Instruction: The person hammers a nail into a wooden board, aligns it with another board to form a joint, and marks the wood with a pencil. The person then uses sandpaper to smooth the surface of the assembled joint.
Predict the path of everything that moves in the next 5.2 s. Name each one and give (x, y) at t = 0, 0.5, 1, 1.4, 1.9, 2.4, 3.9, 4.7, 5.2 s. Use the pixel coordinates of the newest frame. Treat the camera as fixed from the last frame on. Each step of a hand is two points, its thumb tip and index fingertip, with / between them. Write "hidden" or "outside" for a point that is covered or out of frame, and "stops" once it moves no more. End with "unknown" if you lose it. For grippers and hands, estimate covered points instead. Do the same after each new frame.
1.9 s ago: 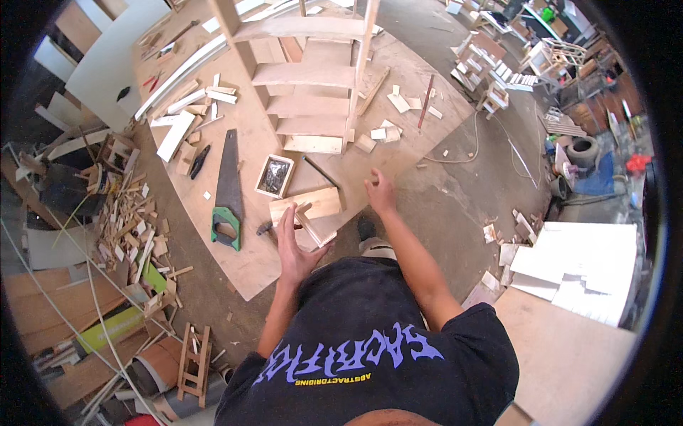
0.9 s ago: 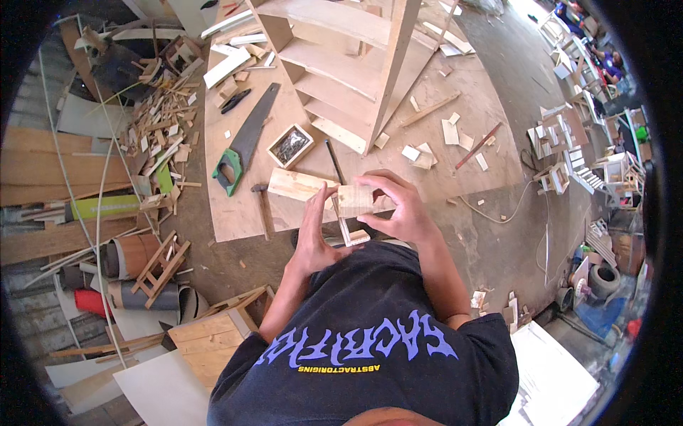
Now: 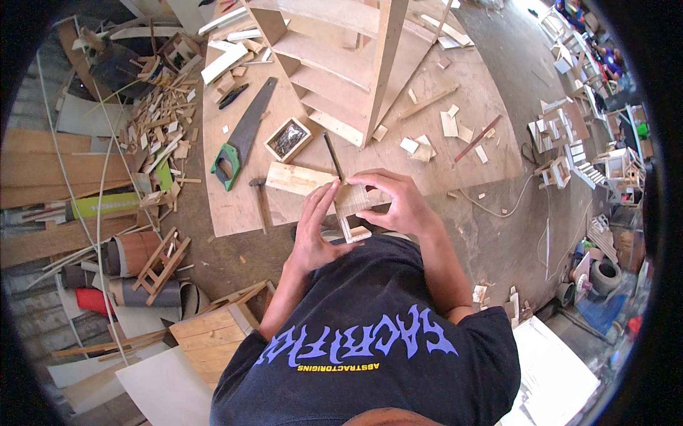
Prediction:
U-shaped wooden assembly: (346, 222) (342, 212) (342, 208) (353, 192) (351, 189) (347, 189) (325, 212) (190, 264) (178, 252)
small plywood offcut: (361, 197) (424, 144) stops
small plywood offcut: (423, 152) (421, 158) (420, 164) (368, 203) (364, 208) (360, 210) (398, 169) stops
left hand: (360, 241)/(339, 182) (358, 233)/(334, 182) (360, 227)/(332, 178) (365, 224)/(342, 171) (365, 223)/(339, 170) (359, 227)/(337, 172) (342, 230)/(313, 187) (204, 270)/(177, 258) (185, 276)/(177, 269)
right hand: (363, 213)/(351, 178) (411, 164)/(422, 146) (412, 172)/(428, 156) (381, 218)/(377, 196) (374, 228)/(368, 211) (369, 228)/(364, 209) (394, 177)/(412, 165) (210, 272)/(205, 262) (180, 260)/(184, 253)

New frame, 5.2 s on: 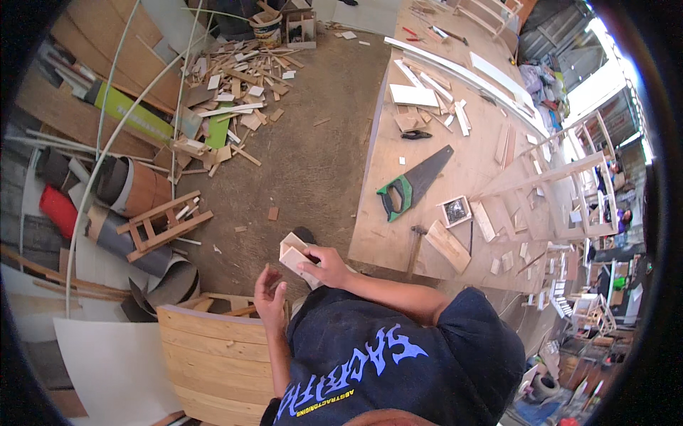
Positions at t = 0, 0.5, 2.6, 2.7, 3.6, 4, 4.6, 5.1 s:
U-shaped wooden assembly: (296, 253) (251, 176) (410, 68) (411, 68) (401, 75) (369, 111) (346, 133) (345, 164)
narrow wood scrap: hidden hidden (419, 128) (418, 127) (385, 111) hidden hidden hidden
left hand: (285, 284)/(270, 268) (250, 201)/(246, 193) (402, 61)/(409, 65) (403, 60)/(411, 65) (388, 67)/(412, 72) (355, 101)/(379, 110) (339, 119)/(355, 132) (341, 157)/(350, 162)
right hand: (299, 265)/(300, 257) (255, 186)/(258, 179) (405, 120)/(407, 128) (405, 119)/(406, 126) (376, 96)/(380, 98) (351, 155)/(356, 162) (292, 163)/(293, 163) (324, 179)/(319, 184)

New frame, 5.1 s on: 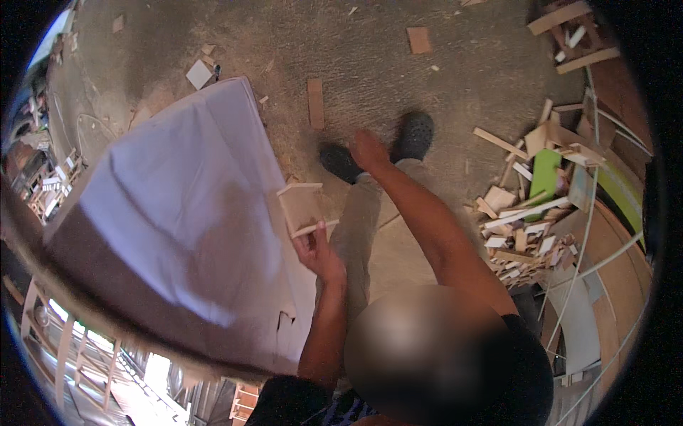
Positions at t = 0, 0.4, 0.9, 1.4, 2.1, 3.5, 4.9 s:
U-shaped wooden assembly: (304, 209) (286, 206) (346, 204) hidden hidden hidden hidden
long plywood strip: (316, 103) (314, 96) (421, 144) hidden hidden hidden hidden
left hand: (317, 225)/(297, 218) (302, 222)/(280, 221) (365, 228)/(327, 210) unknown
right hand: (349, 143)/(354, 128) (310, 111)/(313, 92) (403, 161)/(413, 141) unknown

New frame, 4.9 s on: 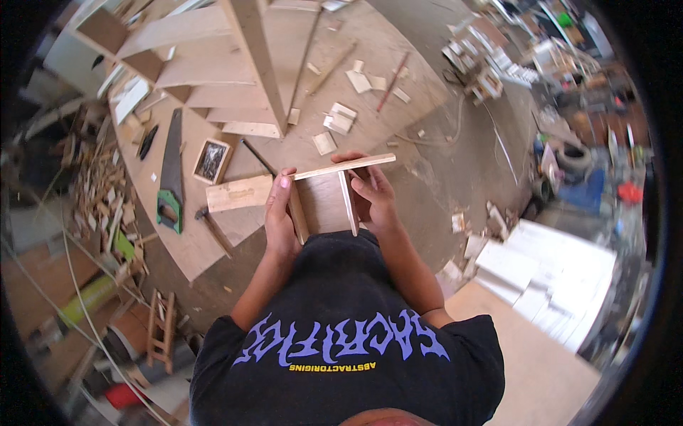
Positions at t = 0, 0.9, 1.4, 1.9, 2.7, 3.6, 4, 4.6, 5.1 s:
U-shaped wooden assembly: (323, 204) (382, 170) (372, 157) (350, 164) (343, 184) (300, 241) (276, 264) (249, 264) (272, 245)
long plywood strip: (344, 166) (378, 129) (369, 121) (346, 128) (330, 150) (284, 212) (269, 237) (237, 240) (265, 206)
dark pencil: (259, 158) (259, 158) (259, 158) (259, 158) (259, 158) (259, 158) (254, 146) (270, 148) (269, 183)
left hand: (284, 180)/(297, 170) (348, 157)/(362, 151) (341, 144)/(354, 142) (317, 152)/(330, 148) (311, 188)/(321, 181) (270, 248)/(258, 238) (269, 267)/(231, 256) (236, 273)/(215, 265) (232, 241)/(239, 227)
right hand: (353, 182)/(348, 155) (388, 137)/(375, 131) (395, 119)/(387, 109) (381, 108)/(374, 106) (362, 149)/(339, 118) (269, 147)/(262, 155) (255, 163)/(254, 147) (272, 154)/(265, 150) (270, 217)/(258, 208)

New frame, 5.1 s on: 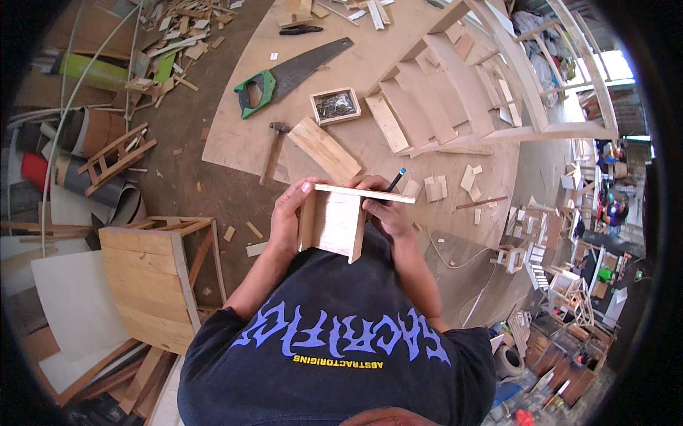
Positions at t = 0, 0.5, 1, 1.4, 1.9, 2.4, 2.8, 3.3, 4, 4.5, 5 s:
U-shaped wooden assembly: (332, 223) (326, 232) (336, 235) (339, 234) (347, 238) (340, 241) (340, 241) (336, 226) (387, 233) (439, 256) (462, 215)
long plywood strip: (364, 194) (346, 206) (353, 210) (356, 212) (368, 219) (363, 225) (358, 223) (370, 182) (384, 166) stops
dark pencil: (391, 186) (384, 195) (395, 200) (394, 199) (404, 206) (405, 207) (402, 207) (409, 192) (414, 180) (425, 177) (425, 177)
left hand: (307, 185)/(321, 181) (295, 192)/(311, 190) (305, 196)/(323, 196) (308, 199)/(321, 197) (322, 201)/(329, 199) (315, 203)/(330, 206) (327, 218)/(336, 219) (324, 207)/(327, 203) (383, 211)/(384, 211) (449, 240)/(446, 236) (483, 245)/(498, 201)
right hand: (362, 206)/(357, 189) (349, 213)/(344, 198) (357, 214)/(351, 199) (358, 215)/(350, 198) (367, 221)/(360, 202) (367, 223)/(360, 205) (367, 222)/(360, 204) (373, 176)/(370, 175) (415, 186)/(416, 179) (458, 253)/(460, 241) (474, 234)/(475, 224)

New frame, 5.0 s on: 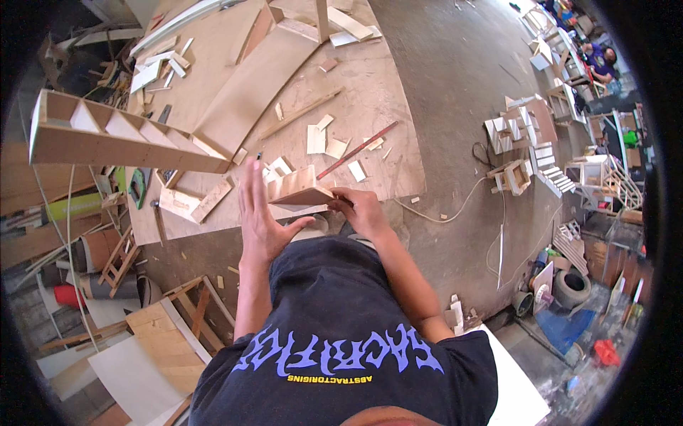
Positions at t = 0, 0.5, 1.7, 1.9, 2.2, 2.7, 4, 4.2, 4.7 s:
U-shaped wooden assembly: (299, 189) (295, 173) (409, 154) stops
red hacksaw blade: (357, 150) (366, 147) (420, 162) (414, 162) (413, 155) (411, 151) (410, 152) (408, 153) (416, 172)
left hand: (312, 215)/(264, 163) (290, 191)/(287, 161) (406, 163)/(408, 142) stops
right hand: (336, 199)/(331, 187) (359, 163)/(355, 150) (428, 173)/(427, 165) (422, 174)/(422, 167) (420, 172)/(420, 167) (420, 172)/(421, 166) (418, 174)/(420, 169) stops

